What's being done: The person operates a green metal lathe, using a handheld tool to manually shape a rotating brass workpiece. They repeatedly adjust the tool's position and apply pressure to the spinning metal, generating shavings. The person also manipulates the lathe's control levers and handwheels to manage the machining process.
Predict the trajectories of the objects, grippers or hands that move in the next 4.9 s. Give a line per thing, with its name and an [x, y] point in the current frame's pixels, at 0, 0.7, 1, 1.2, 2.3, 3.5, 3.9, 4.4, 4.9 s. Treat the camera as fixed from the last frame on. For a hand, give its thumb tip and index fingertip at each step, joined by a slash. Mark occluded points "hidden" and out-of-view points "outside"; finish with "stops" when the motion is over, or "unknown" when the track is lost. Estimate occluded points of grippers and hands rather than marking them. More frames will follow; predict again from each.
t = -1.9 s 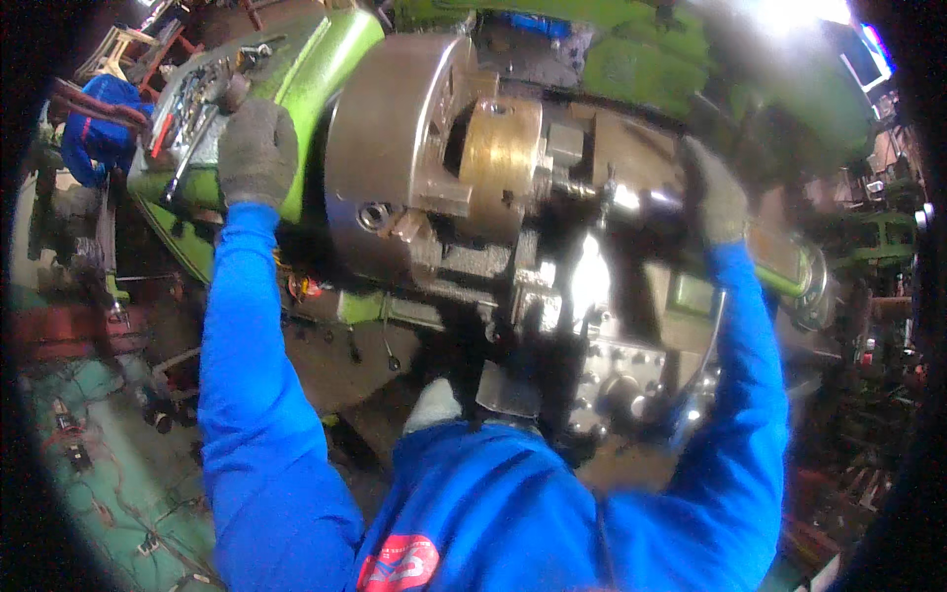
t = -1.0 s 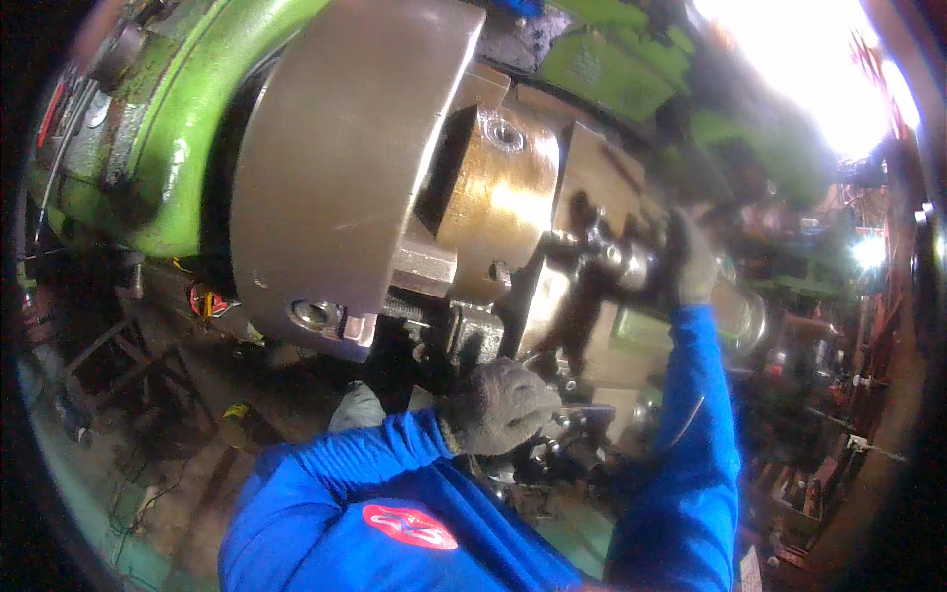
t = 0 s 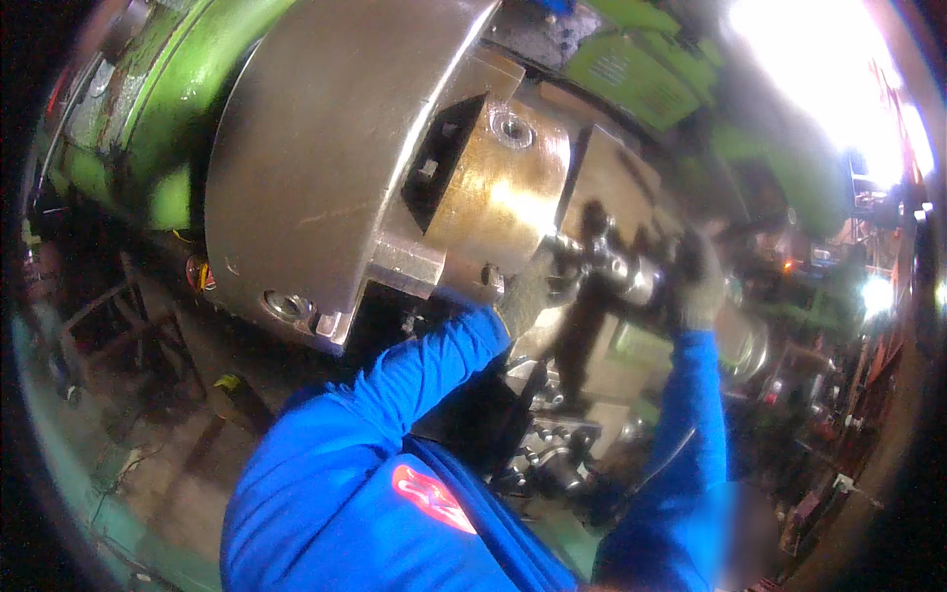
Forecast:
left hand: [554, 249]/[569, 252] [565, 249]/[580, 249] [562, 249]/[577, 250] [571, 261]/[583, 260] [570, 256]/[577, 264] [573, 237]/[583, 243] [563, 229]/[580, 234] [569, 233]/[581, 237] [558, 230]/[574, 231]
right hand: [675, 255]/[693, 233] [679, 258]/[692, 235] [676, 259]/[692, 236] [676, 256]/[692, 235] [679, 255]/[692, 237] [679, 251]/[688, 222] [608, 293]/[621, 233] [602, 284]/[611, 218] [621, 282]/[645, 234]

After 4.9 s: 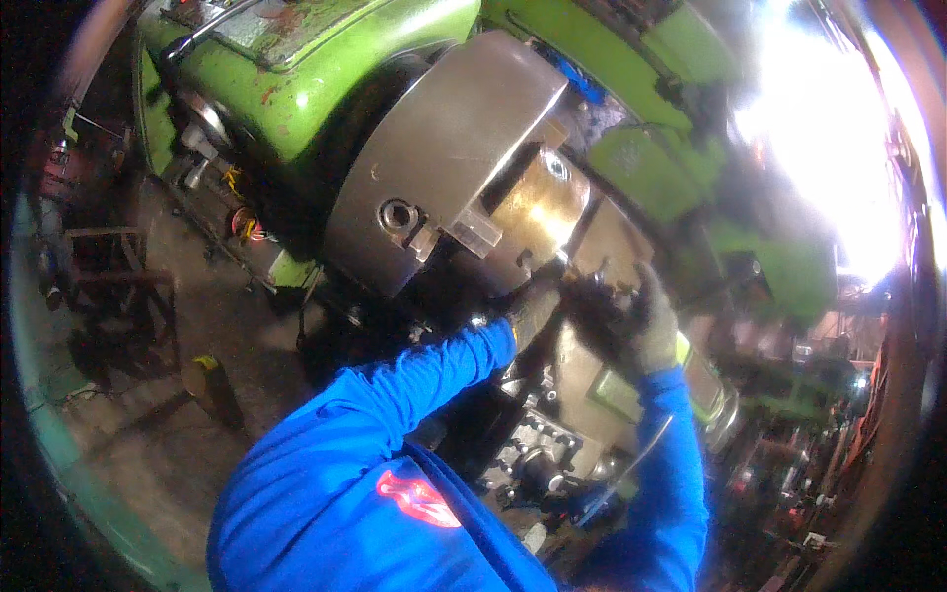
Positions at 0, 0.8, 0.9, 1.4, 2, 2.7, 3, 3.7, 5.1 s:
left hand: [565, 271]/[578, 274] [537, 309]/[541, 313] [536, 311]/[541, 313] [528, 317]/[528, 322] [514, 328]/[517, 329] [496, 335]/[497, 338] [499, 347]/[501, 344] [499, 348]/[498, 343] [435, 307]/[446, 289]
right hand: [613, 310]/[636, 272] [626, 302]/[629, 290] [623, 303]/[627, 292] [613, 295]/[615, 278] [605, 301]/[618, 289] [613, 295]/[613, 287] [609, 291]/[607, 285] [618, 295]/[614, 280] [610, 268]/[597, 261]

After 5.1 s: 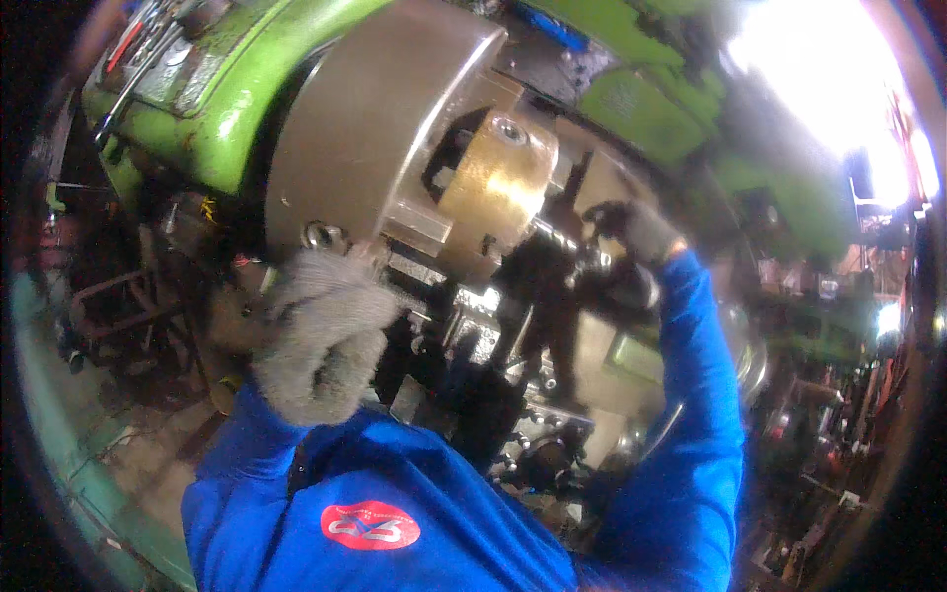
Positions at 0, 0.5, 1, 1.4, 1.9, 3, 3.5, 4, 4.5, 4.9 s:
left hand: [379, 331]/[385, 312] [459, 404]/[466, 380] [572, 255]/[571, 270] [571, 244]/[576, 257] [570, 245]/[579, 254] [568, 246]/[577, 262] [567, 244]/[577, 254] [570, 256]/[576, 256] [511, 286]/[516, 294] [431, 385]/[437, 374]
right hand: [606, 231]/[591, 224] [602, 224]/[604, 226] [682, 265]/[695, 258] [681, 266]/[695, 261] [682, 265]/[693, 260] [682, 265]/[693, 259] [682, 269]/[694, 262] [687, 270]/[696, 261] [685, 274]/[698, 250] [773, 469]/[801, 460]

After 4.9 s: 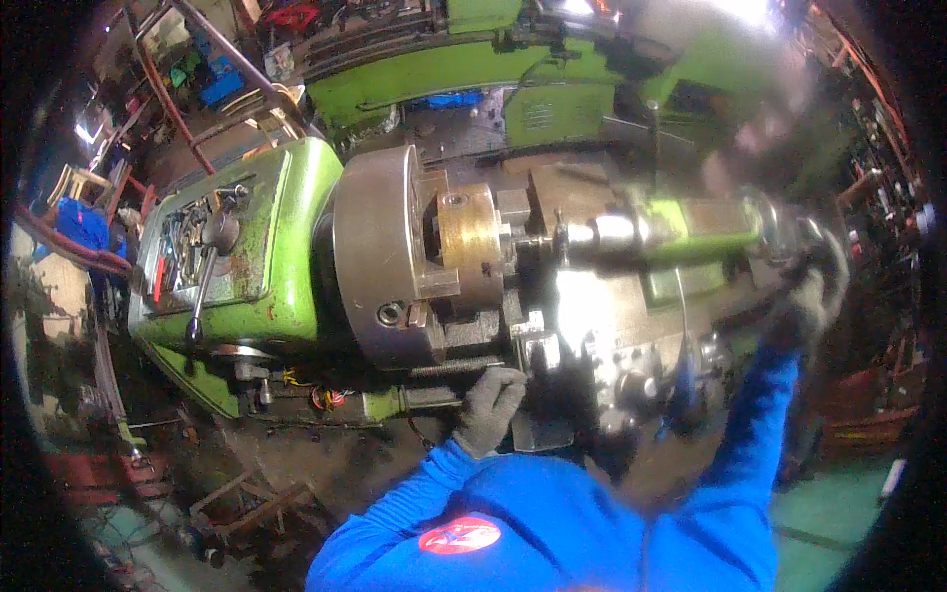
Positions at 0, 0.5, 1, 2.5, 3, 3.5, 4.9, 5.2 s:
slim marker pen: hidden [564, 414] [497, 452] hidden hidden hidden hidden hidden
left hand: [519, 388]/[520, 379] [543, 454]/[551, 420] [500, 479]/[503, 453] [301, 278]/[296, 264] [309, 267]/[305, 256] stops
right hand: [810, 261]/[826, 234] [598, 395]/[592, 378] [517, 452]/[513, 429] [547, 255]/[543, 244] [527, 243]/[550, 233] [544, 255]/[546, 243] [556, 253]/[558, 242] [553, 253]/[557, 240]

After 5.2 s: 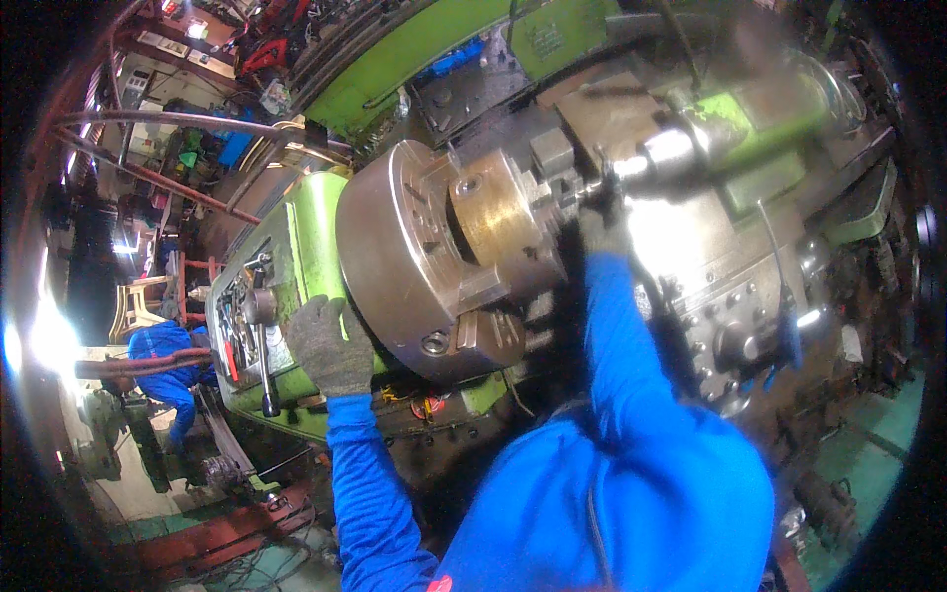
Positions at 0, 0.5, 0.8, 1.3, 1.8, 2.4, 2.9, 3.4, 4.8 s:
right hand: [604, 191]/[603, 175] [600, 192]/[599, 174] [607, 188]/[603, 173] [584, 205]/[591, 187] [598, 186]/[593, 172] [605, 188]/[599, 173] [598, 203]/[592, 186] [582, 195]/[608, 187] [601, 184]/[597, 179]

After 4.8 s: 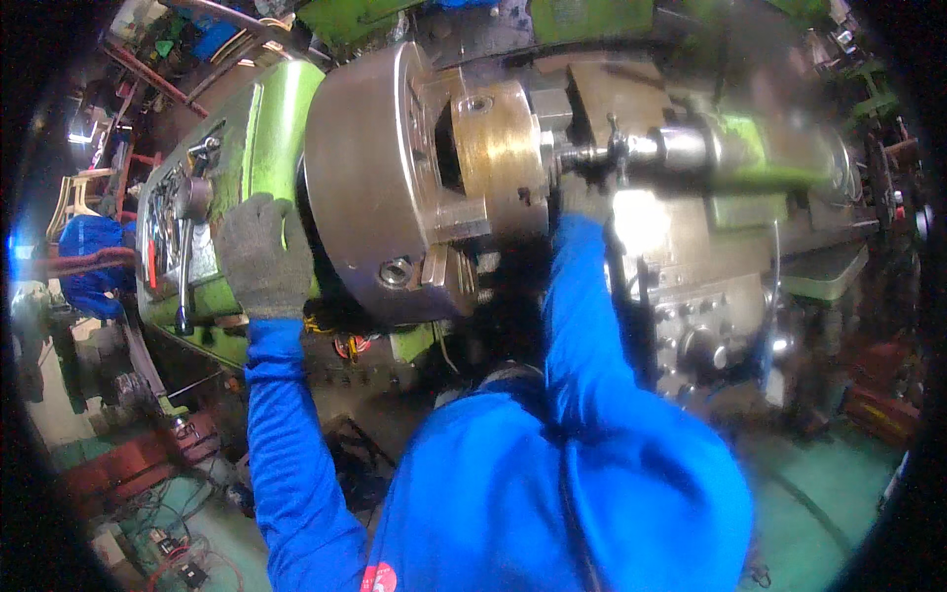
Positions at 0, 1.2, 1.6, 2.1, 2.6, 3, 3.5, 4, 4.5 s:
left hand: [288, 212]/[280, 210] [288, 212]/[280, 209] [289, 215]/[281, 223] [304, 212]/[290, 210] [312, 203]/[316, 200] [298, 202]/[299, 200] stops
right hand: [596, 155]/[590, 150] [579, 159]/[595, 148] [564, 214]/[572, 200] [583, 253]/[587, 241] [627, 277]/[628, 270] [653, 113]/[652, 103] [658, 142]/[656, 129] [674, 139]/[664, 129] [672, 144]/[661, 132]

